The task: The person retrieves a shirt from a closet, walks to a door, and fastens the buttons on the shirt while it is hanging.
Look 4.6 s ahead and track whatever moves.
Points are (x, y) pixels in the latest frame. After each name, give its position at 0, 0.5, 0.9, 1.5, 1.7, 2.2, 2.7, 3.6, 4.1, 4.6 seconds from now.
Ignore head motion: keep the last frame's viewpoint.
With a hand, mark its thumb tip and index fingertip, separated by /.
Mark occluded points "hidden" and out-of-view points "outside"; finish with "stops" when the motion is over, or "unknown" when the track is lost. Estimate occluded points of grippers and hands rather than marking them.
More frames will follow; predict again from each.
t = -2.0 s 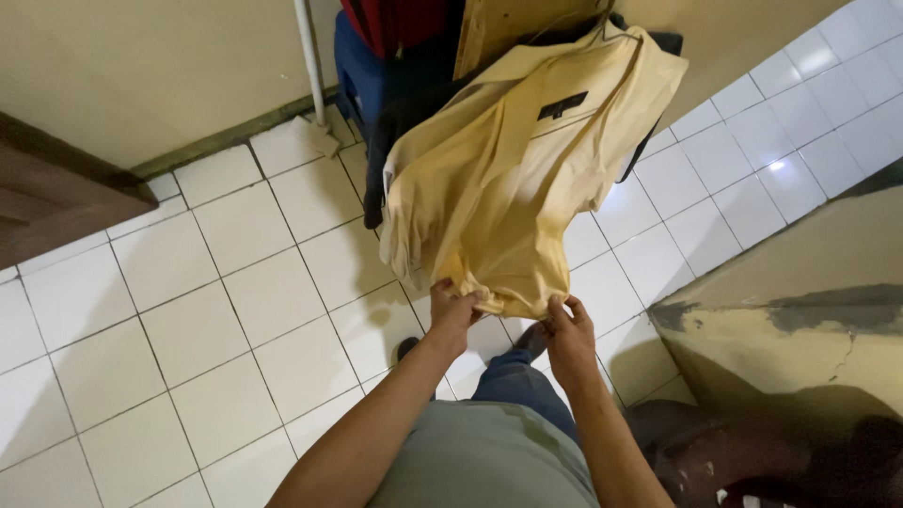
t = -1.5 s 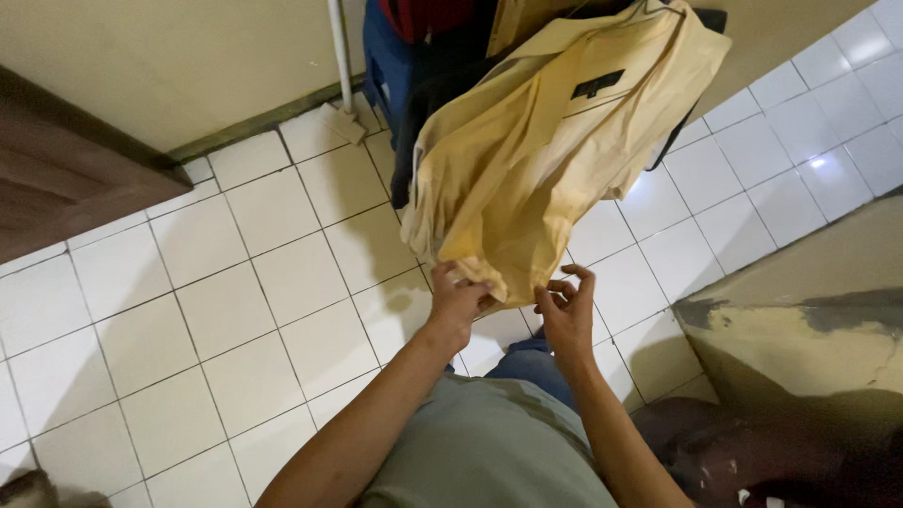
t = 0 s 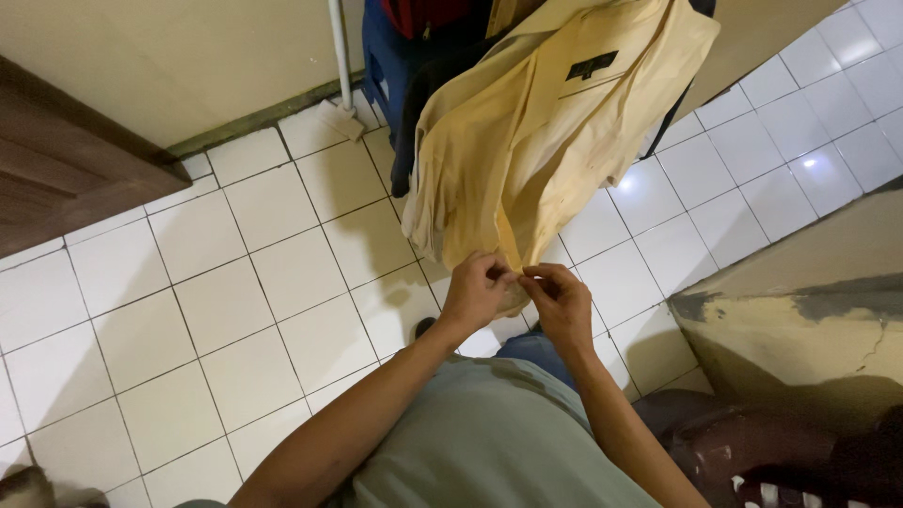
left hand: (512, 274)/(505, 271) (514, 281)/(509, 278) (522, 289)/(515, 286) (537, 293)/(530, 293) (541, 292)/(535, 291) (534, 292)/(524, 292) (538, 301)/(532, 296) (536, 296)/(532, 293) (532, 291)/(533, 293) (530, 284)/(531, 284)
right hand: (525, 281)/(528, 273) (528, 286)/(535, 268) (532, 292)/(543, 278) (554, 297)/(567, 290) (556, 297)/(567, 293) (561, 297)/(571, 295) (557, 293)/(569, 291) (548, 293)/(561, 289) (553, 300)/(555, 285) (545, 291)/(556, 281)

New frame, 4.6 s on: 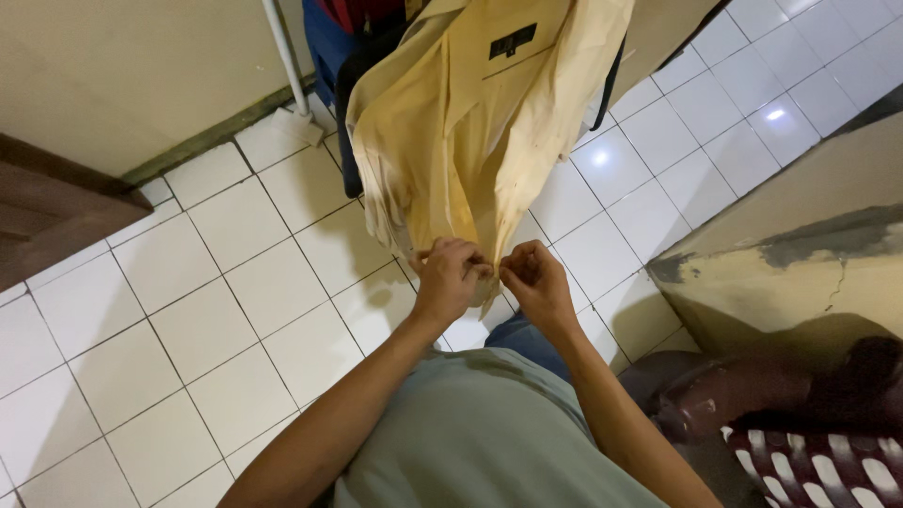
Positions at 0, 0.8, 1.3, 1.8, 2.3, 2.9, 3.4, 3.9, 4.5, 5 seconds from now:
left hand: (484, 267)/(486, 268) (483, 254)/(475, 254) (476, 255)/(471, 258) (479, 265)/(470, 265) (469, 248)/(459, 242) (483, 255)/(489, 259) (486, 243)/(467, 231) (484, 248)/(482, 251) (484, 248)/(484, 247) (489, 245)/(486, 243)
right hand: (502, 272)/(512, 261) (490, 256)/(509, 258) (486, 257)/(509, 255) (493, 262)/(490, 258) (485, 266)/(481, 268) (495, 259)/(489, 266) (507, 260)/(506, 255) (509, 249)/(507, 248) (502, 245)/(502, 240) (502, 249)/(503, 244)

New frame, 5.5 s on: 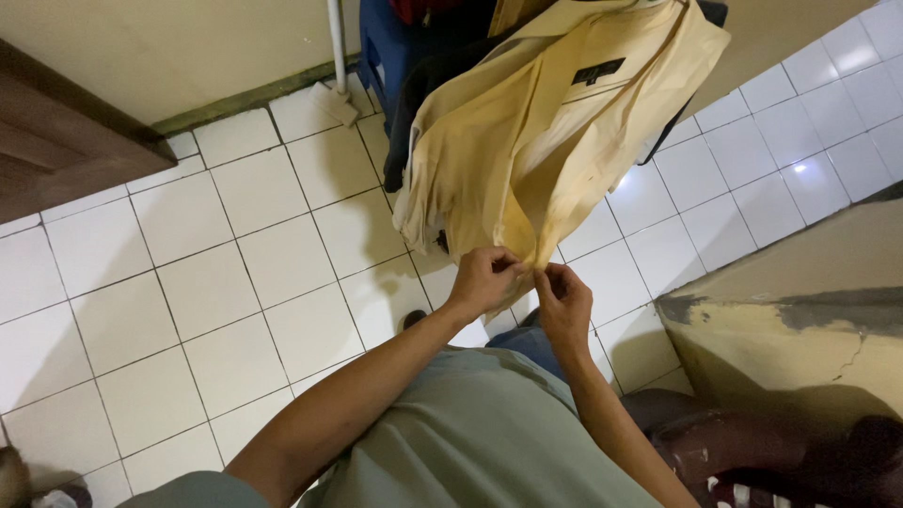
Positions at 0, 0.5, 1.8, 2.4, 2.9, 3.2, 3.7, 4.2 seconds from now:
left hand: (525, 266)/(520, 266) (525, 269)/(521, 267) (529, 259)/(521, 257) (521, 253)/(515, 250) (514, 251)/(510, 246) (525, 258)/(521, 253) (524, 253)/(520, 251) (510, 256)/(504, 248)
right hand: (539, 272)/(537, 270) (536, 273)/(533, 270) (527, 264)/(529, 261) (525, 270)/(522, 273) (517, 278)/(514, 276) (534, 244)/(529, 242) (530, 251)/(529, 251) (537, 253)/(535, 251)

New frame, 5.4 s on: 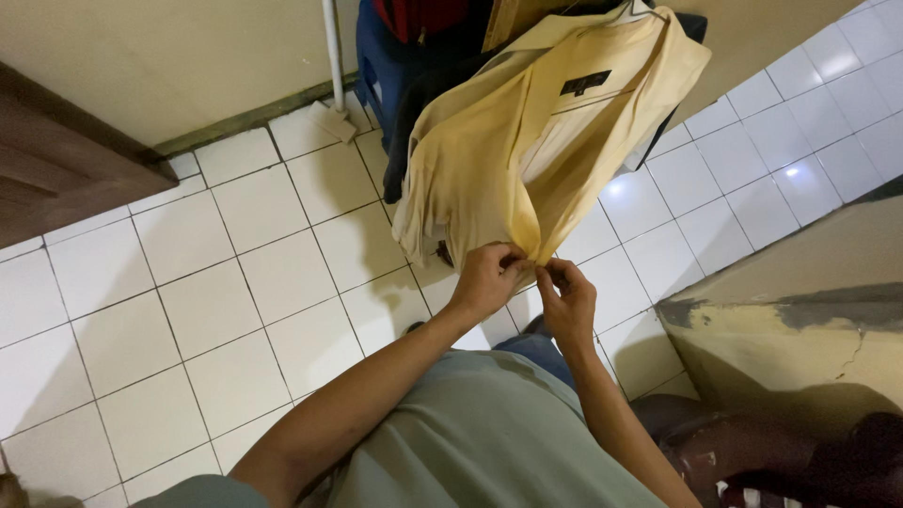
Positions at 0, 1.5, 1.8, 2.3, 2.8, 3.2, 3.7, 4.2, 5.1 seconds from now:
pale yellow button-up shirt: (536, 164) (546, 156) (549, 156) (556, 157) (547, 156) (550, 149) (574, 138) (565, 141) (578, 143)
left hand: (528, 261)/(525, 257) (548, 254)/(555, 249) (556, 254)/(558, 245) (557, 250)/(559, 246) (555, 260)/(558, 253) (569, 246)/(569, 243) (572, 218)/(567, 215) (576, 224)/(567, 222) (590, 218)/(580, 212)
right hand: (539, 270)/(540, 262) (559, 267)/(557, 266) (565, 262)/(565, 262) (563, 258)/(567, 254) (565, 262)/(561, 259) (580, 232)/(578, 236) (595, 225)/(618, 195) (575, 219)/(586, 191) (606, 223)/(609, 212)

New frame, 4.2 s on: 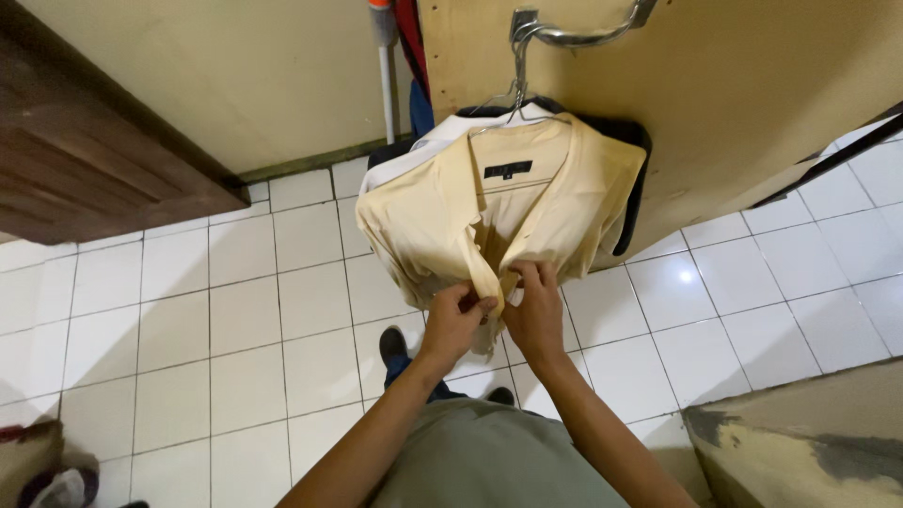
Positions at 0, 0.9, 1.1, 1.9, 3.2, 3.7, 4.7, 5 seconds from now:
left hand: (494, 299)/(492, 295) (508, 295)/(505, 288) (510, 296)/(506, 290) (523, 293)/(518, 292) (527, 292)/(520, 288) (523, 283)/(519, 283) (529, 295)/(521, 288) (518, 246)/(472, 216)
right hand: (501, 294)/(512, 268) (522, 303)/(526, 292) (521, 302)/(524, 292) (532, 301)/(531, 294) (528, 291)/(532, 284) (529, 293)/(532, 285) (529, 269)/(529, 272) (519, 274)/(522, 265)

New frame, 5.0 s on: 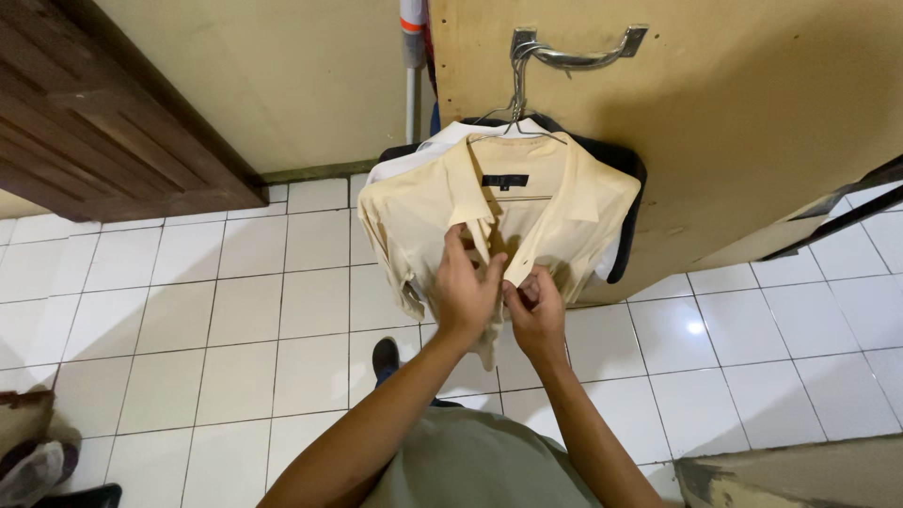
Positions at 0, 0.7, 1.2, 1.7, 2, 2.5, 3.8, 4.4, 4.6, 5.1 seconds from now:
left hand: (505, 252)/(464, 219) (480, 254)/(479, 255) (495, 253)/(487, 258) (492, 254)/(491, 254) (504, 248)/(497, 261) (508, 247)/(501, 262) (504, 247)/(498, 246) stops
right hand: (505, 282)/(509, 274) (515, 240)/(519, 239) (511, 254)/(512, 252) (511, 259)/(514, 255) (513, 259)/(516, 253) (516, 260)/(519, 256) (512, 257)/(515, 251) (519, 259)/(516, 251) (519, 258)/(516, 251) (511, 258)/(510, 254)

